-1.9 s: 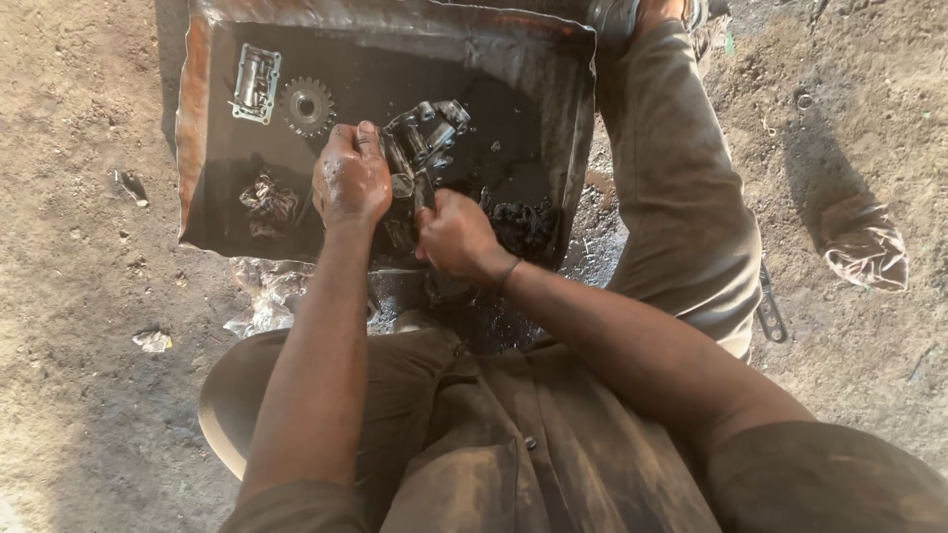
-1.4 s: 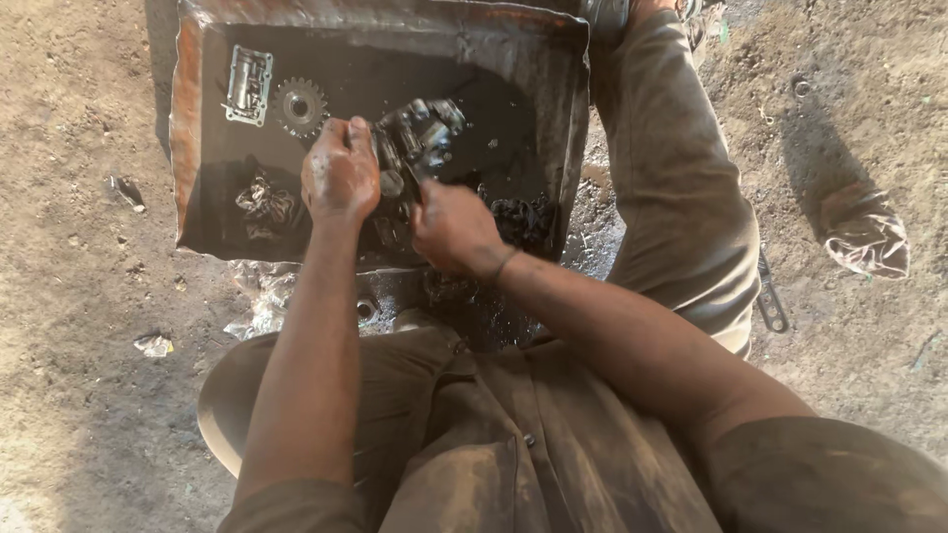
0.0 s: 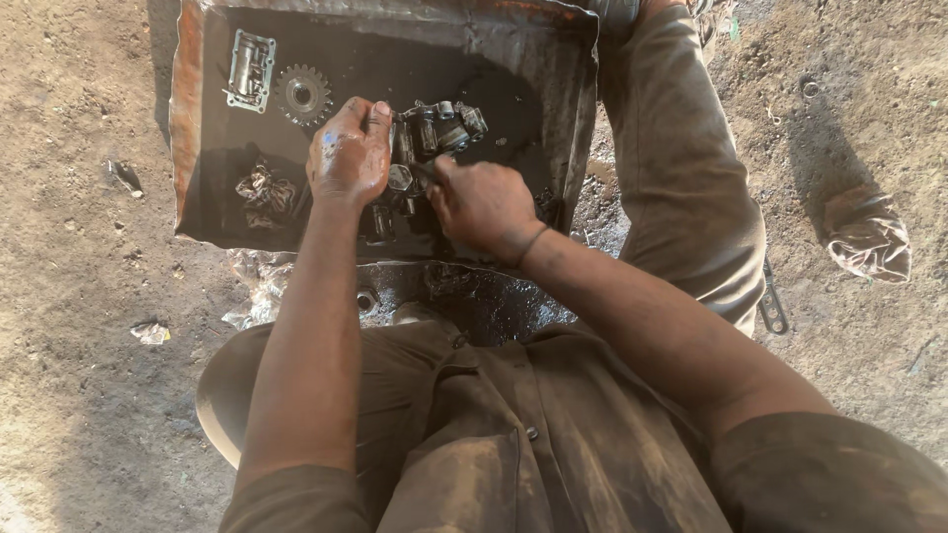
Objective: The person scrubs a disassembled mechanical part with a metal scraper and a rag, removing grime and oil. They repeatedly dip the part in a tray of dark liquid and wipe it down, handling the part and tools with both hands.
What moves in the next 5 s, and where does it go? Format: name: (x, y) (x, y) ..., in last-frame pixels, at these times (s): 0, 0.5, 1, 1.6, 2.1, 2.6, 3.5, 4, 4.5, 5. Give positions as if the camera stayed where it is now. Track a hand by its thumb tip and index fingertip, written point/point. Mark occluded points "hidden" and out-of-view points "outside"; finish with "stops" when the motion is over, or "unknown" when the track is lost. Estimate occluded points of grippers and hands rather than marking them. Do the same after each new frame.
metal engine pump housing: (410, 155) (403, 151) (406, 152) (398, 150) (402, 144) (411, 151) (438, 152) stops
thin metal scraper: (427, 178) (424, 202) (435, 181) (427, 177) (427, 176) (450, 189) (471, 183) (486, 100) (462, 184) (465, 186)
left hand: (383, 104)/(378, 125) (355, 104)/(356, 124) (365, 122)/(356, 131) (351, 121)/(354, 134) (357, 113)/(360, 131) (364, 119)/(365, 136) (396, 117)/(393, 134) stops
right hand: (431, 188)/(449, 182) (431, 216)/(448, 211) (432, 188)/(448, 192) (428, 182)/(442, 184) (428, 183)/(441, 191) (453, 195)/(462, 208) (471, 188)/(470, 210) (483, 114)/(481, 148) (456, 189)/(461, 215) (462, 190)/(466, 221)

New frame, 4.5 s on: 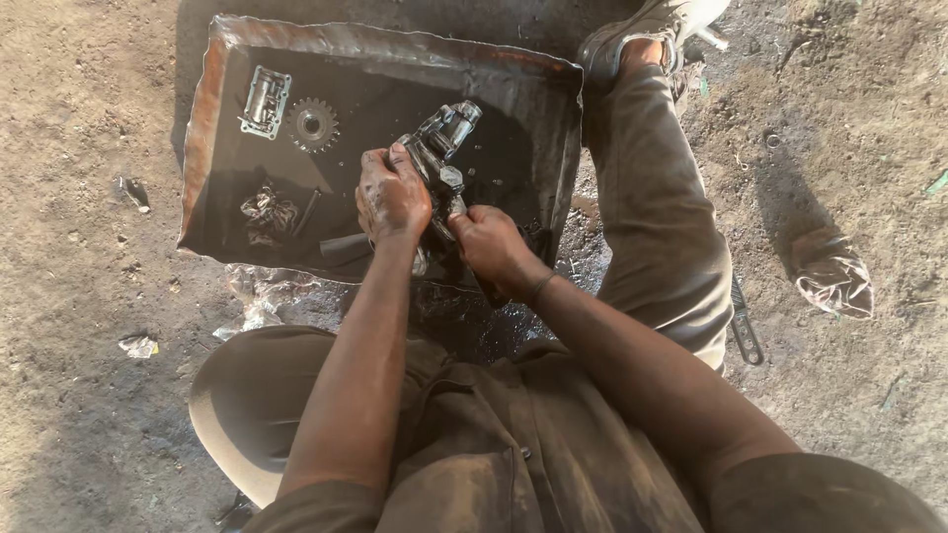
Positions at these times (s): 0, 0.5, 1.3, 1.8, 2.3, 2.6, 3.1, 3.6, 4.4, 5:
metal engine pump housing: (436, 176) (437, 178) (428, 179) (431, 192) (427, 191) (426, 187) (426, 188) (423, 187) stops
thin metal scraper: (458, 207) (461, 208) (488, 205) (456, 220) (461, 235) (452, 227) (443, 215) (450, 218) (432, 220) (435, 231)
right hand: (452, 211)/(455, 236) (458, 212)/(460, 241) (493, 223)/(480, 200) (474, 242)/(466, 226) (476, 244)/(480, 244) (472, 240)/(470, 231) (464, 235)/(463, 228) (467, 241)/(462, 229) (456, 241)/(453, 231) (453, 248)/(459, 242)

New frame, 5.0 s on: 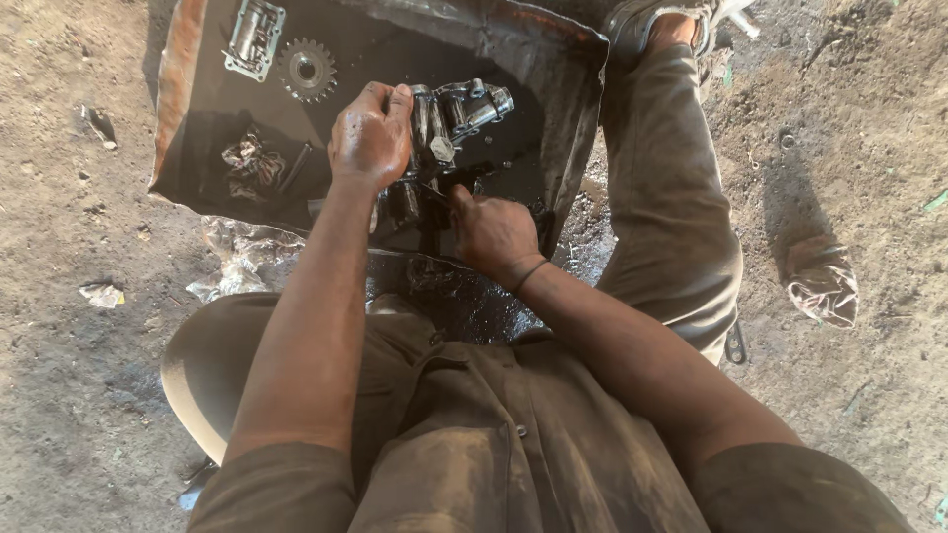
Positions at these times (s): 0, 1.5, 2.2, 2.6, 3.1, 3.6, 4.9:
metal engine pump housing: (425, 144) (430, 132) (410, 129) (413, 123) stops
thin metal scraper: (438, 194) (460, 210) (432, 219) (427, 202) (427, 188) (426, 188) (442, 177)
left hand: (404, 87)/(400, 106) (384, 86)/(377, 101) (351, 97)/(361, 118) (359, 98)/(365, 123) stops
right hand: (457, 214)/(464, 207) (459, 229)/(474, 194) (444, 233)/(437, 212) (436, 216)/(432, 199) (429, 205)/(429, 187) (431, 204)/(430, 184) (445, 196)/(439, 179)

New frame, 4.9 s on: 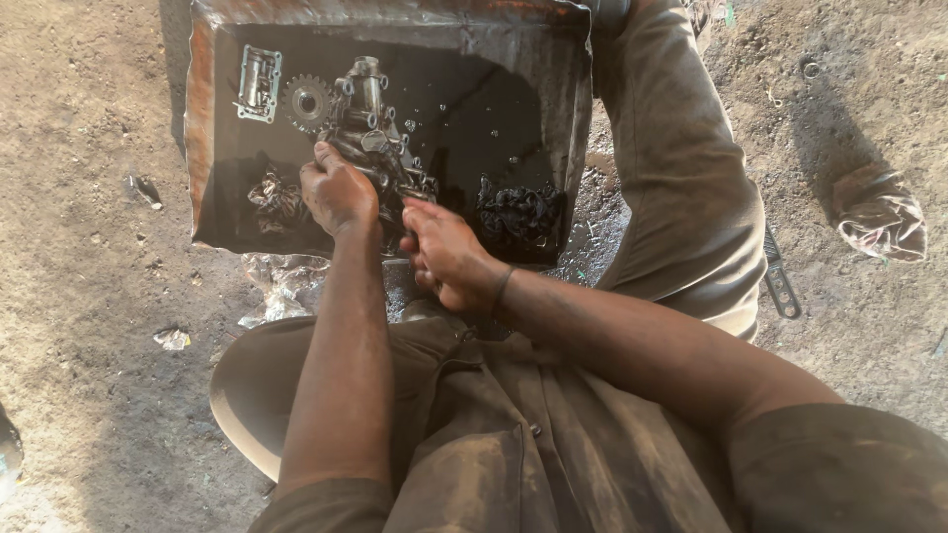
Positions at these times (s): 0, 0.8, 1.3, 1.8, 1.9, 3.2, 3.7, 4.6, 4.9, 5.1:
thin metal scraper: (404, 197) (403, 177) (404, 174) (399, 206) (397, 206) (394, 213) (390, 210) (389, 201) (397, 186) (397, 214)
right hand: (408, 216)/(406, 199) (405, 204)/(405, 189) (406, 204)/(405, 187) (402, 222)/(400, 203) (402, 222)/(402, 200) (399, 232)/(399, 202) (397, 230)/(393, 195) (397, 228)/(397, 198) (399, 202)/(395, 179) (410, 228)/(402, 208)

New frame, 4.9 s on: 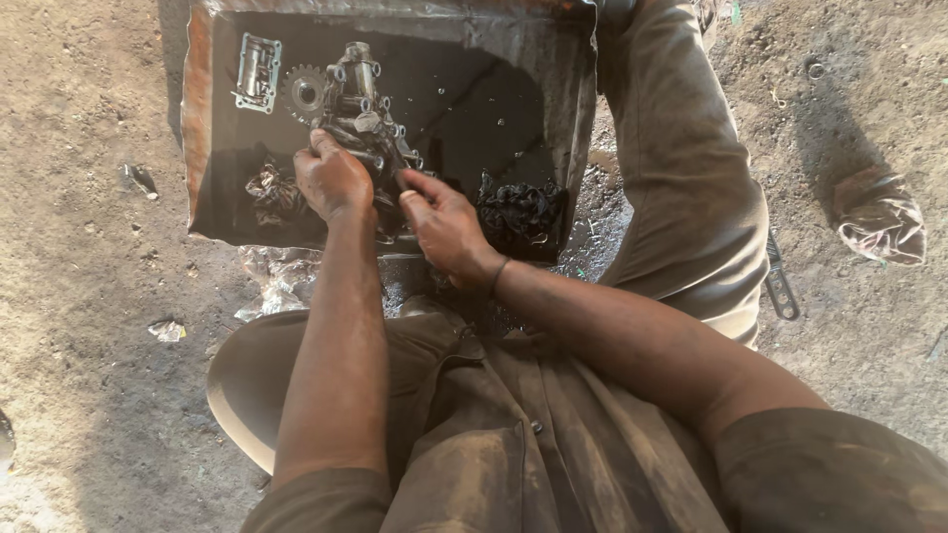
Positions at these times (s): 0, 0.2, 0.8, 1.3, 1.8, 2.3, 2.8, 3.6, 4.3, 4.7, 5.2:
metal engine pump housing: (364, 132) (370, 133) (368, 131) (375, 135) (381, 138) (375, 137) (373, 137) (369, 135) (379, 140) (387, 145) (383, 151)
thin metal scraper: (400, 178) (399, 206) (394, 204) (390, 218) (392, 220) (393, 219) (393, 222) (395, 222) (423, 225) (392, 205) (409, 227)
left hand: (312, 130)/(329, 149) (316, 127)/(328, 144) (313, 126)/(328, 144) (320, 121)/(333, 140) (325, 121)/(338, 143) (322, 127)/(335, 148) (322, 126)/(333, 145) (314, 126)/(327, 141) (325, 121)/(339, 141) (336, 121)/(340, 141) (335, 121)/(340, 143)
right hand: (402, 194)/(397, 171) (412, 221)/(404, 200) (395, 219)/(395, 185) (408, 226)/(397, 206) (409, 227)/(395, 209) (412, 231)/(400, 212) (410, 227)/(398, 208) (408, 233)/(394, 197) (434, 237)/(425, 205) (409, 229)/(407, 209) (415, 234)/(411, 209)

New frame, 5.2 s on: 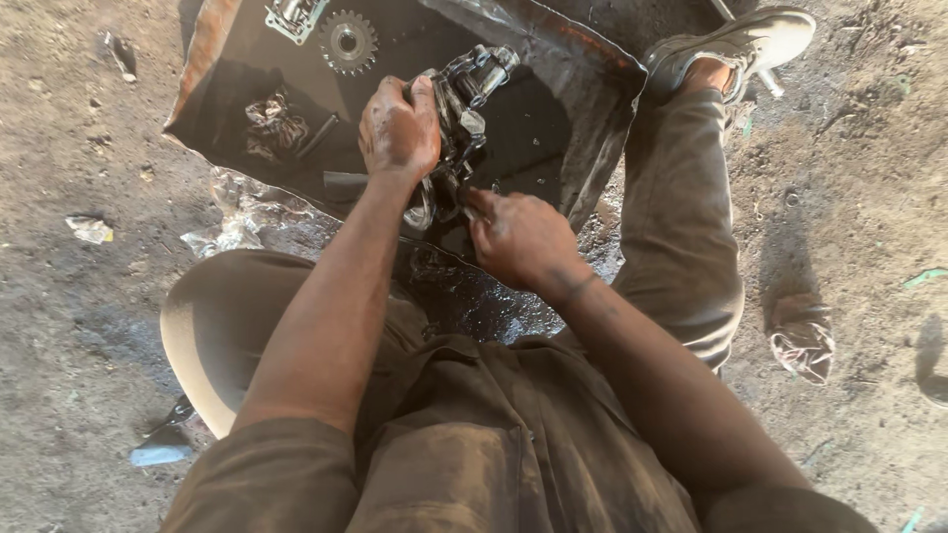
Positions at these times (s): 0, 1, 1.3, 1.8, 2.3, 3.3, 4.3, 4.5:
thin metal scraper: (467, 209) (456, 173) (455, 172) (457, 169) (458, 167) (459, 169) (469, 162) (467, 160)
left hand: (424, 78)/(413, 100) (428, 80)/(415, 94) (426, 78)/(413, 94) (420, 73)/(410, 94) (418, 71)/(409, 94) (404, 61)/(404, 93) (414, 63)/(413, 92) (412, 62)/(414, 91)
right hand: (475, 219)/(472, 193) (492, 205)/(461, 174) (493, 210)/(464, 175) (491, 212)/(461, 174) (489, 212)/(460, 172) (482, 224)/(463, 179) (494, 219)/(469, 178) (495, 219)/(468, 178)

